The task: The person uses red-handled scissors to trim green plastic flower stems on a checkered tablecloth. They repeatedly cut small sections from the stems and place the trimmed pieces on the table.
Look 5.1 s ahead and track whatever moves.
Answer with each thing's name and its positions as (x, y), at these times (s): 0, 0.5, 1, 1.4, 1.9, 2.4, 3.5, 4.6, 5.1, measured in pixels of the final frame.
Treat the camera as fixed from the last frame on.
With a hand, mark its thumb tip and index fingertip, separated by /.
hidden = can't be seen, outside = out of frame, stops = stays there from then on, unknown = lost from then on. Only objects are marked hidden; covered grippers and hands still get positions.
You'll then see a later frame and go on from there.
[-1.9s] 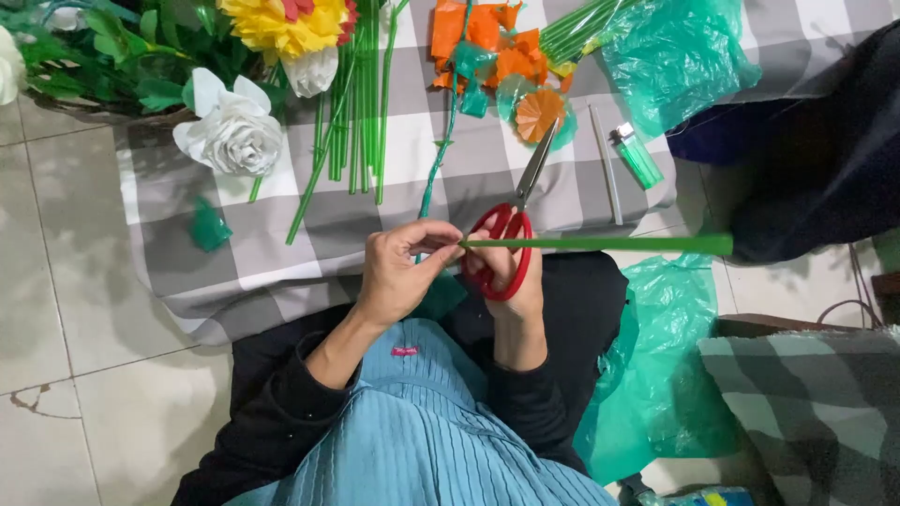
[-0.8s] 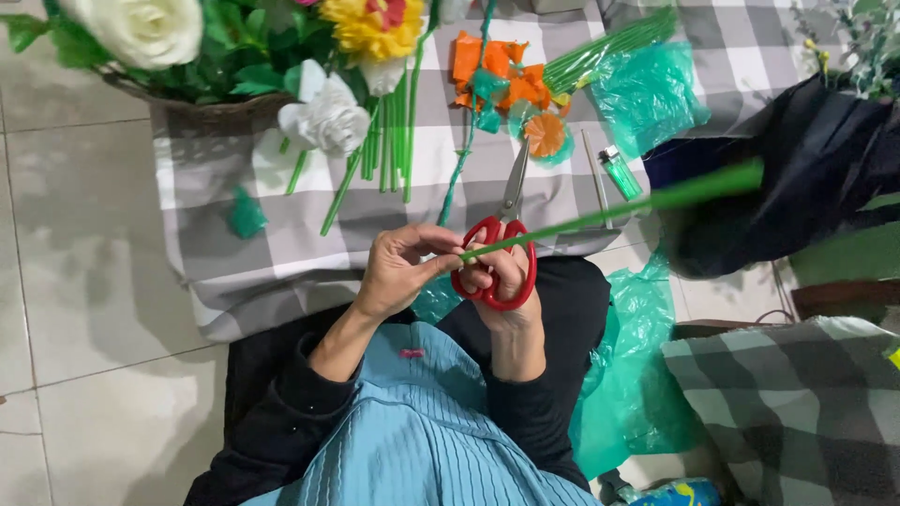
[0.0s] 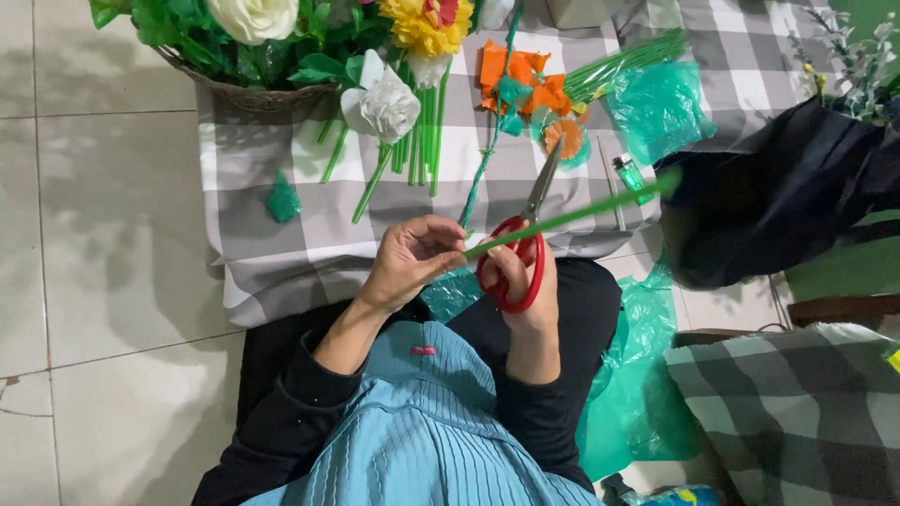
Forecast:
red-handled scissors: (529, 225) (546, 216) (545, 219) (536, 219) (529, 225) (547, 221) (538, 220) (530, 215) (534, 214)
green plastic straw stem: (568, 218) (554, 148) (537, 126) (520, 119) (488, 115) (449, 141) (452, 275) (447, 184) (461, 180)
left hand: (471, 257)/(465, 233) (477, 258)/(474, 232) (496, 244)/(488, 220) (501, 230)/(493, 225) (495, 219)/(488, 213) (497, 222)/(494, 219) (508, 234)/(512, 231) (494, 225)/(499, 225) (500, 227)/(503, 226)
right hand: (488, 245)/(495, 250) (495, 232)/(514, 216) (495, 236)/(518, 218) (489, 239)/(510, 218) (485, 240)/(508, 225) (499, 231)/(518, 219) (495, 233)/(513, 225) (489, 238)/(501, 229) (492, 237)/(505, 230)

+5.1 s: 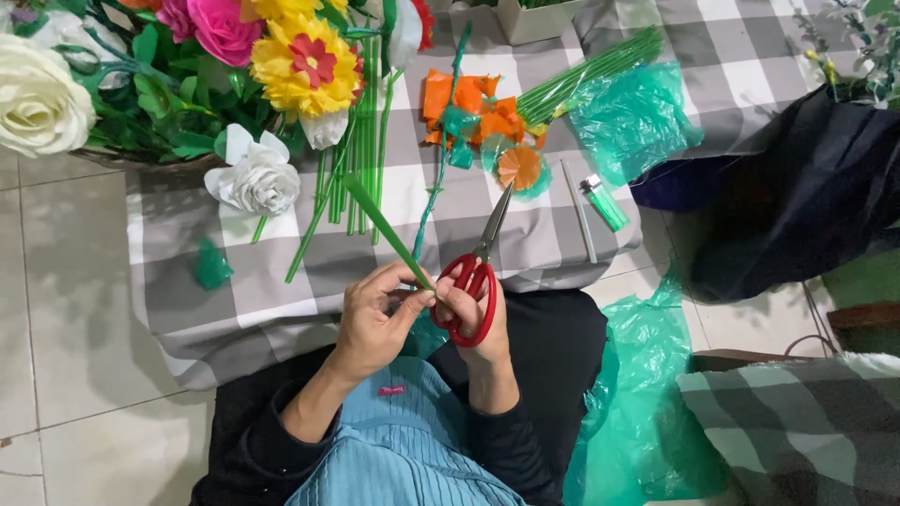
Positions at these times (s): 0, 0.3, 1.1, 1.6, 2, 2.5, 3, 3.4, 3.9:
red-handled scissors: (480, 261) (478, 260) (471, 259) (474, 257) (475, 253) (473, 261) (473, 271) (476, 276) (480, 280)
green plastic straw stem: (390, 235) (397, 229) (411, 209) (413, 200) (416, 196) (408, 197) (390, 195) (366, 180) (397, 188)
left hand: (428, 287)/(434, 285) (427, 286)/(434, 284) (426, 277)/(429, 271) (430, 267)/(435, 265) (433, 262)/(437, 261) (428, 276)/(431, 273) (422, 290)/(427, 286) (418, 294)/(421, 288) (417, 293)/(417, 281)
right hand: (434, 290)/(448, 280) (432, 292)/(444, 279) (431, 283)/(447, 268) (431, 278)/(449, 264) (431, 272)/(449, 259) (428, 286)/(446, 270) (429, 301)/(442, 287) (429, 305)/(440, 297) (434, 305)/(452, 287)

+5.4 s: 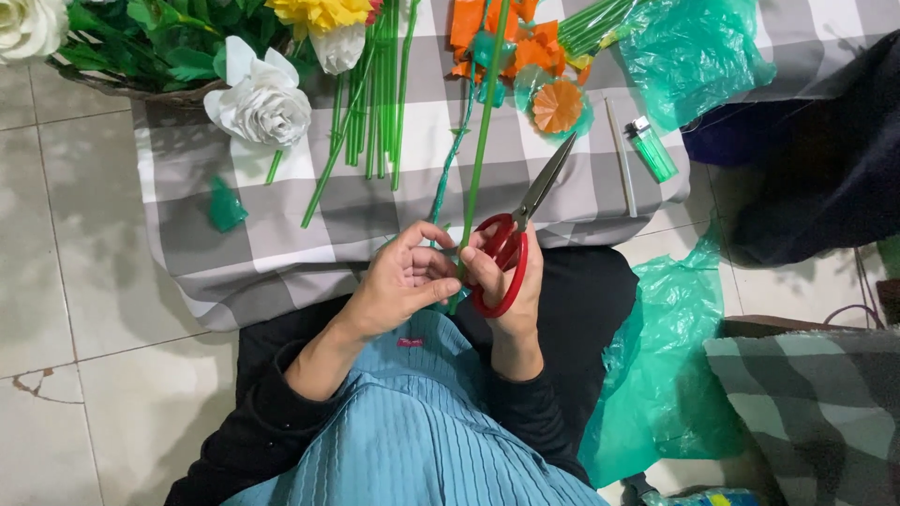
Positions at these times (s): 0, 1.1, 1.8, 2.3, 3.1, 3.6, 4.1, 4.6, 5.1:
red-handled scissors: (519, 224) (525, 220) (522, 217) (507, 221) (445, 265) (444, 266) (447, 263) (498, 238) (515, 233)
green plastic straw stem: (484, 134) (502, 127) (505, 123) (479, 113) (445, 108) (444, 111) (427, 114) (456, 126) (509, 133)
left hand: (462, 288)/(453, 246) (471, 276)/(462, 262) (463, 272)/(461, 255) (450, 255)/(447, 243) (431, 238)/(423, 226) (432, 239)/(424, 227) (436, 252)/(424, 223) (445, 265)/(438, 236) (459, 270)/(459, 248)
right hand: (458, 247)/(486, 229) (464, 243)/(491, 229) (464, 239)/(489, 226) (463, 244)/(484, 228) (430, 311)/(441, 270) (432, 310)/(439, 274) (446, 306)/(436, 279) (450, 261)/(465, 239) (454, 251)/(483, 232)

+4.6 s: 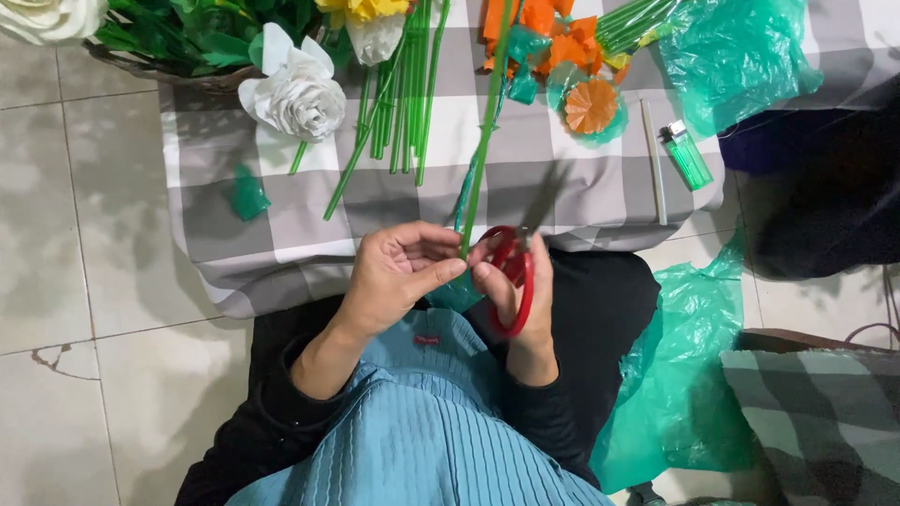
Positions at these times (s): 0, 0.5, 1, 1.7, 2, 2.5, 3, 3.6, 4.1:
red-handled scissors: (523, 243) (540, 238) (541, 238) (559, 237) (553, 238) (547, 233) (583, 269) (500, 317) (500, 304)
green plastic straw stem: (487, 126) (541, 136) (541, 135) (545, 146) (560, 147) (567, 140) (638, 240) (447, 333) (452, 333)
left hand: (468, 268)/(461, 238) (482, 274)/(483, 251) (478, 274)/(483, 244) (476, 279)/(481, 249) (475, 287)/(479, 260) (466, 276)/(470, 260) (455, 256)/(457, 239) (476, 248)/(478, 251) (477, 277)/(473, 266)
right hand: (473, 265)/(488, 242) (477, 255)/(507, 236) (479, 255)/(510, 230) (500, 251)/(526, 233) (489, 251)/(521, 233) (481, 249)/(511, 231) (508, 241)/(556, 237) (462, 281)/(487, 304) (486, 344)/(476, 303)

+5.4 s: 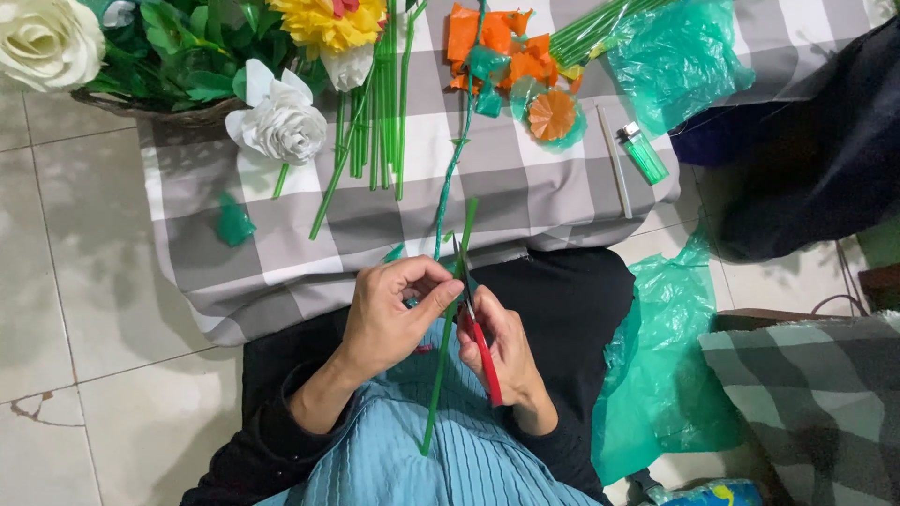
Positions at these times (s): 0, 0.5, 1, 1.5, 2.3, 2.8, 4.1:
left hand: (463, 281)/(453, 292) (462, 276)/(455, 290) (454, 230)/(450, 198) (456, 215)/(456, 216) (459, 216)/(454, 217) (456, 218)/(451, 216) (457, 276)/(436, 250)

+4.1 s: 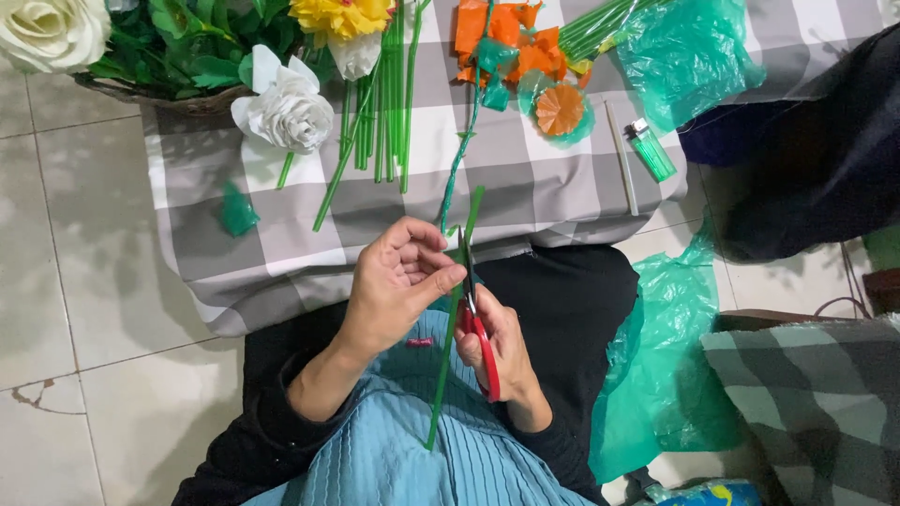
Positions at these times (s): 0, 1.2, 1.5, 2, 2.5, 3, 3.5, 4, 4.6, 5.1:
red-handled scissors: (472, 309) (472, 309) (470, 307) (542, 255) (508, 228) (488, 234) (472, 228) (508, 218) (474, 290) (463, 294)
green plastic straw stem: (453, 318) (458, 318) (453, 319) (443, 309) (433, 316) (423, 328) (427, 321) (429, 298) (434, 274) (436, 270)
left hand: (462, 271)/(442, 245) (466, 272)/(443, 251) (462, 272)/(441, 245) (458, 266)/(449, 234) (458, 270)/(453, 239) (454, 277)/(453, 241) (465, 235)/(470, 213) (446, 279)/(441, 247) (445, 261)/(435, 234) (452, 261)/(434, 234)
right hand: (463, 336)/(456, 325) (458, 337)/(443, 326) (467, 341)/(446, 331) (480, 279)/(504, 249) (457, 260)/(477, 232) (462, 267)/(477, 243) (460, 259)/(478, 230) (464, 238)/(479, 217) (458, 313)/(454, 298) (446, 324)/(450, 309)

